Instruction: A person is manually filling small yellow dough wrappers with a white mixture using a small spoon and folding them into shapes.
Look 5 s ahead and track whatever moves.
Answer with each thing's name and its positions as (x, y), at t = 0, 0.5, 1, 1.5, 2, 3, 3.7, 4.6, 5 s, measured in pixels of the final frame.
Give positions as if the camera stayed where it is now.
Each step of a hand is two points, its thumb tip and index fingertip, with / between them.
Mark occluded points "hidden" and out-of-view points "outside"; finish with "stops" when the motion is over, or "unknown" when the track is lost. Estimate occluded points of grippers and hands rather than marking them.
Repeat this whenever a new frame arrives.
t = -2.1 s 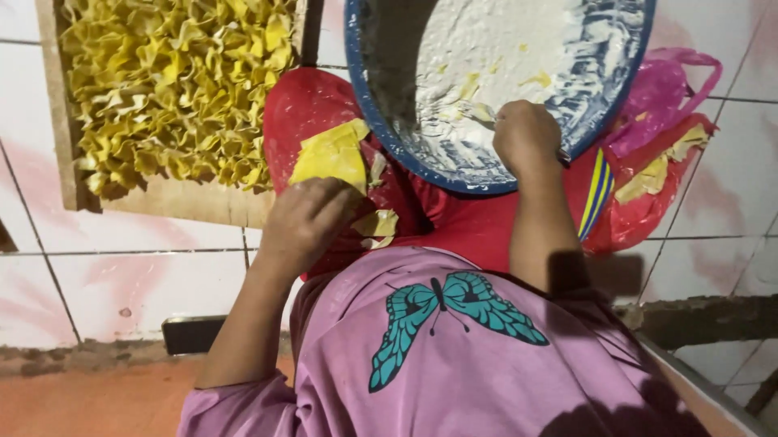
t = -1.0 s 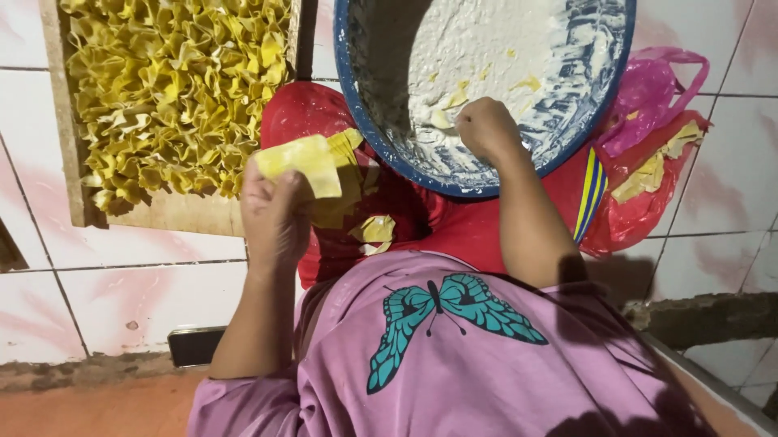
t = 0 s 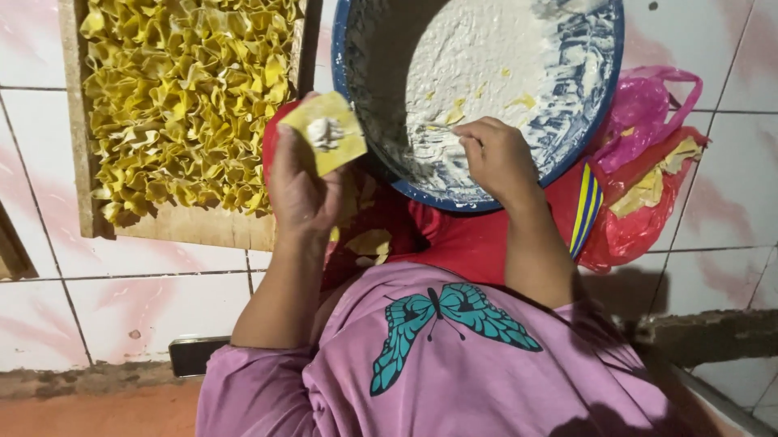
small metal fork: (452, 129) (440, 150) (405, 158) (413, 175) (412, 187) (455, 146) (423, 163) (457, 126) (460, 126)
yellow dough wrapper: (325, 132) (326, 150) (367, 148) (390, 148) (396, 169) (403, 166) (410, 178) (166, 205) hidden
left hand: (287, 129)/(310, 106) (293, 137)/(316, 121) (336, 141)/(357, 136) (359, 140)/(390, 147) (386, 144)/(409, 156) (397, 166)/(401, 149) (412, 181)/(412, 158) (179, 202)/(171, 204) (326, 214)/(317, 205)
right hand: (465, 133)/(454, 131) (453, 151)/(452, 159) (420, 163)/(412, 155) (407, 167)/(407, 160) (405, 175)/(404, 169) (431, 163)/(428, 157) (413, 167)/(416, 161) (433, 145)/(433, 139) (474, 140)/(468, 131)

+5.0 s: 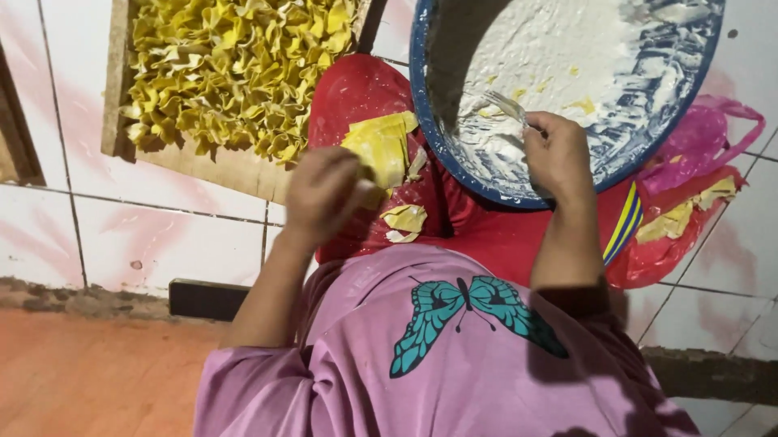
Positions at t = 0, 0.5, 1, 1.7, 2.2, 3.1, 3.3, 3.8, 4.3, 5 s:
small metal fork: (515, 114) (532, 124) (491, 122) (477, 100) (477, 154) (485, 166) (493, 155) (522, 141) (492, 147) (495, 138)
yellow dough wrapper: (374, 155) (379, 149) (397, 128) (421, 99) (475, 130) (472, 147) (465, 150) (486, 145) (491, 137) (485, 143)
left hand: (368, 178)/(361, 166) (358, 167)/(369, 163) (394, 116)/(394, 109) (391, 98)/(404, 97) (439, 128)/(454, 141) (464, 154)/(465, 136) (456, 152)/(458, 132) (464, 149)/(459, 130) (463, 150)/(471, 130) (466, 155)/(467, 121)
right hand: (527, 131)/(522, 122) (546, 140)/(544, 142) (508, 134)/(498, 127) (514, 123)/(507, 108) (471, 144)/(478, 133) (470, 154)/(474, 147) (481, 151)/(487, 132) (495, 140)/(490, 142) (479, 153)/(486, 136) (483, 148)/(485, 130)

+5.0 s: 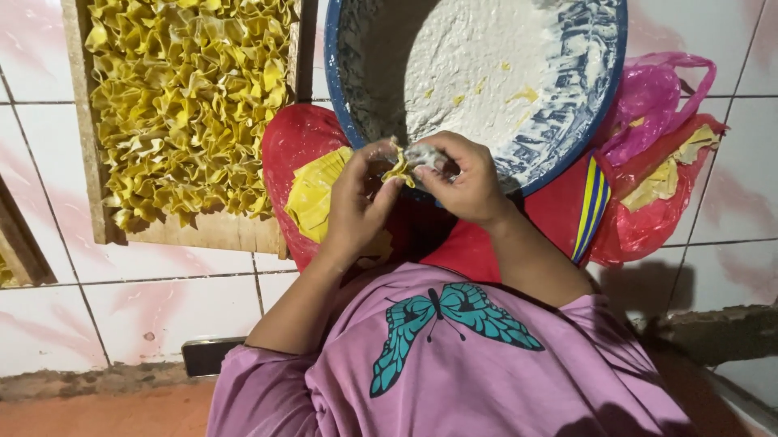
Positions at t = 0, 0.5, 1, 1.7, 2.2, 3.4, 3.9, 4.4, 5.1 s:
small metal fork: (424, 157) (437, 151) (449, 137) (447, 127) (445, 135) (474, 158) (453, 154) (451, 159) (438, 170)
yellow dough wrapper: (397, 170) (379, 175) (161, 239) (123, 222) (131, 211) (139, 223) stops
yellow dough wrapper: hidden hidden (324, 198) (324, 198) (324, 198) (330, 200) (365, 188) (412, 192) (404, 184)
left hand: (399, 179)/(390, 148) (386, 181)/(383, 174) (176, 233)/(169, 233) (152, 224)/(145, 223) (155, 213)/(151, 206) (305, 184)/(307, 180) (358, 172)/(356, 161) (408, 186)/(411, 176) (419, 179)/(421, 171)
right hand: (416, 168)/(413, 151) (423, 169)/(423, 150) (426, 154)/(428, 136) (426, 152)/(429, 137) (434, 159)/(433, 146) (486, 171)/(480, 157) (448, 182)/(454, 170) (420, 187)/(429, 181) (419, 174)/(421, 177)

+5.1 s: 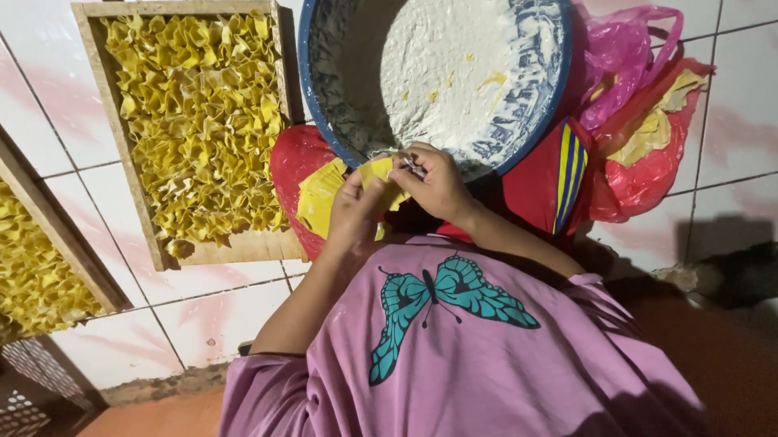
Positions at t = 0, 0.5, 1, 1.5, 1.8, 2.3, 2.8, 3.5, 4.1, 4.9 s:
small metal fork: (407, 161) (428, 121) (464, 135) (470, 140) (428, 138) (385, 157) (387, 154) (388, 167) (376, 180) (377, 178)
yellow dough wrapper: (381, 178) (345, 169) (341, 177) (342, 174) (352, 155) (368, 153) (357, 145) (371, 160) (369, 169) (368, 168)
left hand: (388, 173)/(391, 166) (348, 175)/(342, 170) (337, 179)/(331, 174) (333, 170)/(332, 156) (340, 156)/(344, 156) (339, 157)/(350, 151) (326, 143)/(343, 130) (338, 159)/(355, 144) (355, 151)/(381, 183) (375, 178)/(375, 159)
right hand: (392, 168)/(394, 170) (439, 147)/(434, 128) (481, 131)/(480, 136) (482, 142)/(482, 145) (453, 149)/(443, 141) (406, 166)/(395, 157) (412, 167)/(401, 163) (388, 175)/(391, 158) (384, 171)/(382, 169) (379, 166)/(375, 168)

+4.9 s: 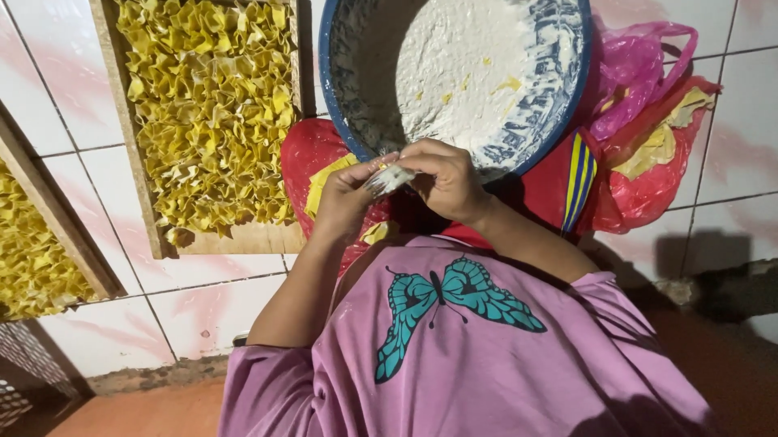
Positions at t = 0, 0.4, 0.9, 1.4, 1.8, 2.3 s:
small metal fork: (394, 178) (434, 143) (428, 151) (413, 164) (419, 158) (418, 151)
yellow dough wrapper: (383, 168) (394, 170) (401, 175) (389, 176) (390, 176) (375, 194)
left hand: (389, 178)/(390, 159) (383, 170)/(389, 153) (403, 181)/(398, 163) (391, 174)/(385, 166) (385, 176)/(382, 166) (377, 201)/(380, 191)
right hand: (397, 167)/(393, 168) (426, 160)/(419, 152) (413, 178)/(414, 165) (400, 176)/(397, 171) (404, 172)/(403, 163) (401, 178)/(399, 161)

